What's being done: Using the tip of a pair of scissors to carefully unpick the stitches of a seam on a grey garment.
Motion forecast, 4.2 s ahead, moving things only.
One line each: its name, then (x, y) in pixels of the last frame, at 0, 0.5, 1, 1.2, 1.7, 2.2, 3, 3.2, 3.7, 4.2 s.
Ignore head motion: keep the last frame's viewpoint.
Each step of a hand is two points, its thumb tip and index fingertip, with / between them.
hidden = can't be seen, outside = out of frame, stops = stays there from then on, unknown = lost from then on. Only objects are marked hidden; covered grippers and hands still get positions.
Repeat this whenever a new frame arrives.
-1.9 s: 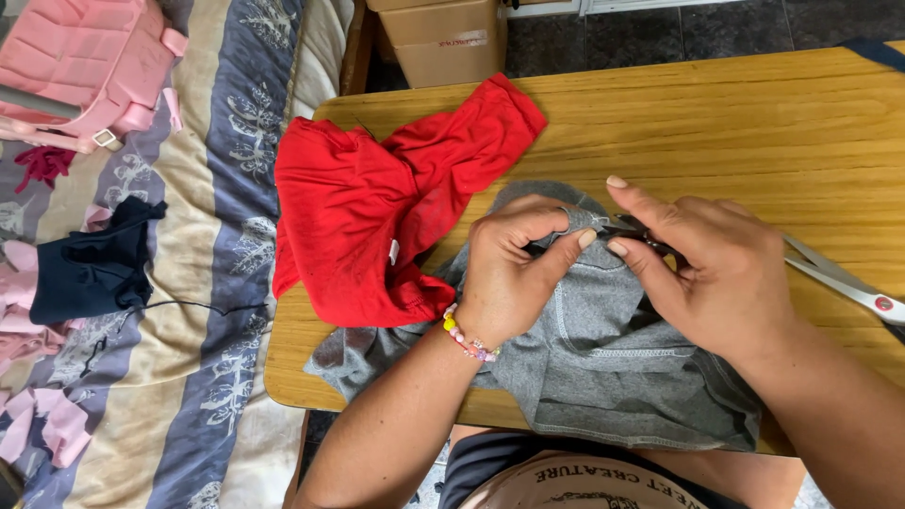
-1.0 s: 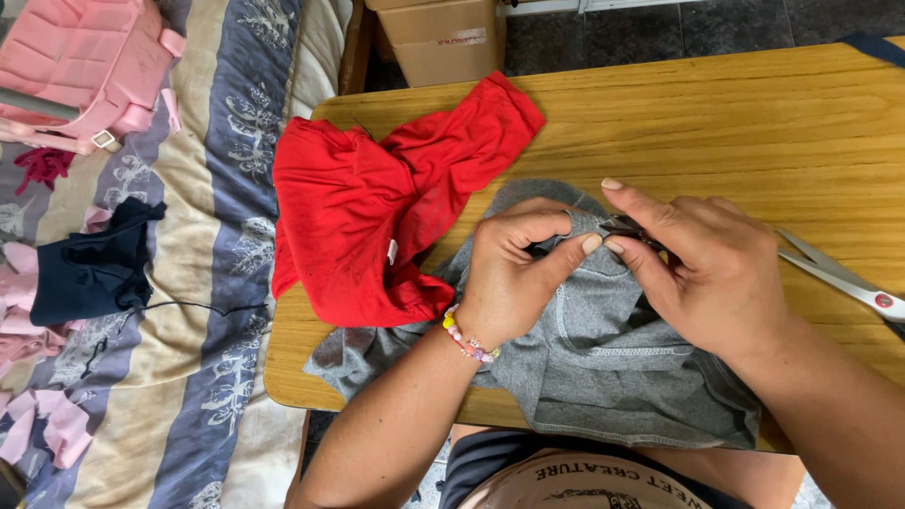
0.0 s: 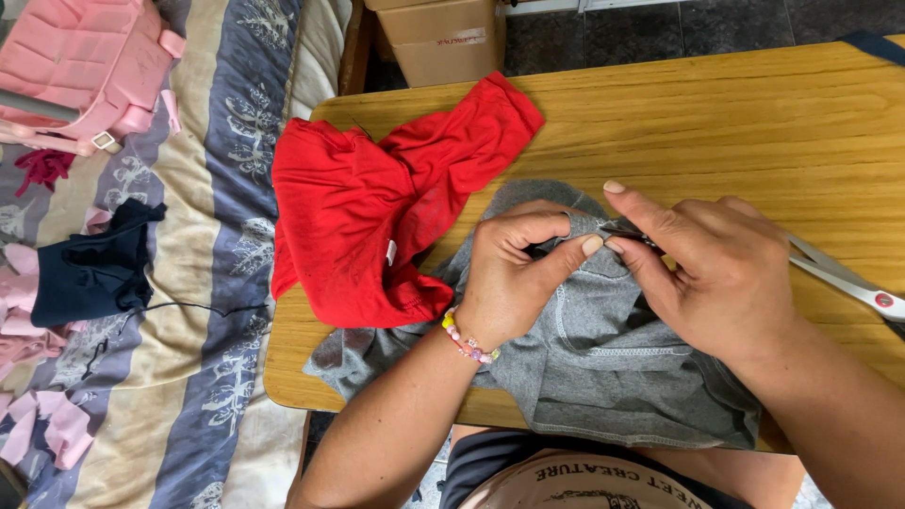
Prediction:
small dark thread snips: (633, 233) (648, 223) (691, 244) (698, 243) (643, 235) (642, 238) (635, 246) (632, 249) (625, 255) (630, 261)
left hand: (599, 238)/(582, 253) (607, 248)/(586, 261) (608, 249)/(606, 247) (608, 250)/(601, 253) (577, 232)/(576, 241) (577, 232)/(570, 252) (577, 233)/(573, 254) (582, 237)/(568, 255) (596, 243)/(582, 263) (599, 243)/(562, 262)
right hand: (612, 237)/(616, 189) (645, 233)/(631, 184) (638, 226)/(638, 223) (648, 224)/(648, 219) (606, 248)/(625, 211) (603, 248)/(628, 208) (602, 251)/(623, 215) (601, 252)/(622, 220) (600, 261)/(621, 232) (604, 277)/(626, 242)

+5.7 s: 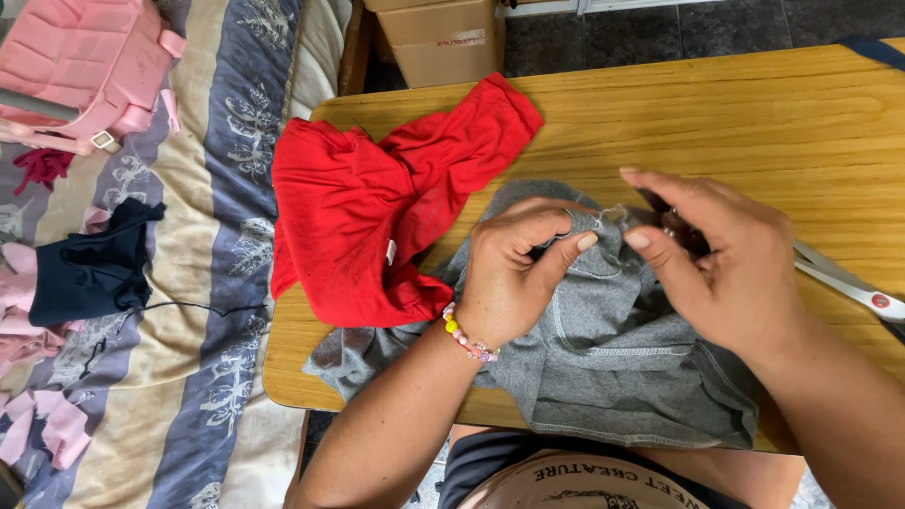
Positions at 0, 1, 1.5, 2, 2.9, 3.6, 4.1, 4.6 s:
small dark thread snips: (674, 223) (636, 235) (637, 233) (640, 240) (681, 249) (706, 201) (716, 214) (654, 214)
left hand: (594, 234)/(582, 244) (592, 236)/(586, 241) (593, 236)/(591, 237) (595, 242)/(602, 237) (603, 248)/(604, 249) (561, 208)/(563, 168) (570, 200)/(586, 147) (585, 222)/(612, 165)
right hand: (630, 232)/(631, 174) (612, 244)/(610, 203) (613, 241)/(614, 198) (612, 248)/(613, 207) (620, 248)/(621, 224) (648, 203)/(666, 166) (645, 207)/(669, 191) (602, 235)/(627, 196)

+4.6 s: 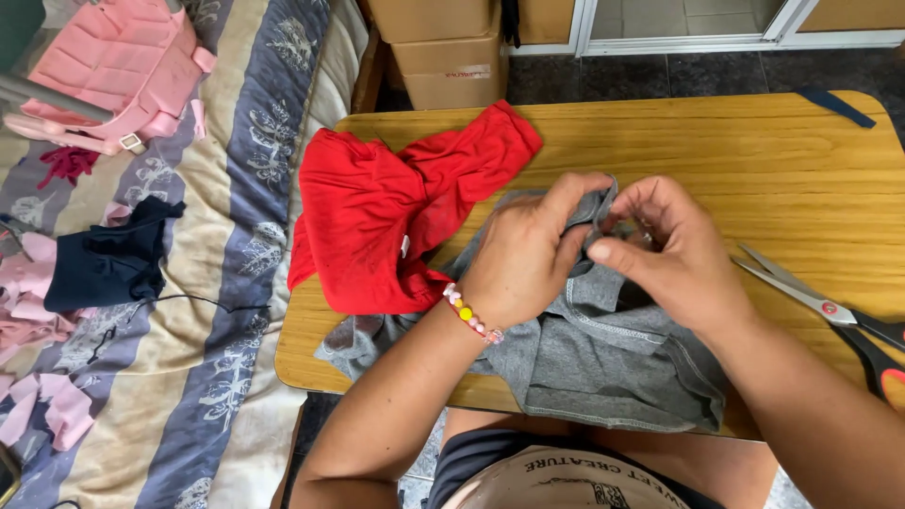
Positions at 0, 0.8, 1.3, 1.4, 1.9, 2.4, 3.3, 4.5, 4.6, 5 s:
grey garment: (594, 336) (606, 321) (601, 326) (598, 326) (594, 331) stops
small dark thread snips: (639, 230) (721, 189) (730, 206) (723, 242) (679, 252) (736, 217) (686, 254) (709, 218) (751, 197) (655, 240)
left hand: (580, 235)/(602, 185) (573, 225)/(591, 203) (601, 219)/(594, 237) (595, 218)/(595, 238) (598, 219)/(603, 230) (596, 234)/(580, 249) (595, 236)/(604, 234) (568, 233)/(598, 225) stops
right hand: (594, 248)/(616, 215) (673, 207)/(679, 196) (666, 191)/(676, 178) (643, 227)/(662, 216) (656, 228)/(637, 231) (678, 233)/(681, 220) (622, 235)/(629, 222) (652, 216)/(660, 215) (685, 188)/(697, 195) (620, 248)/(602, 229)

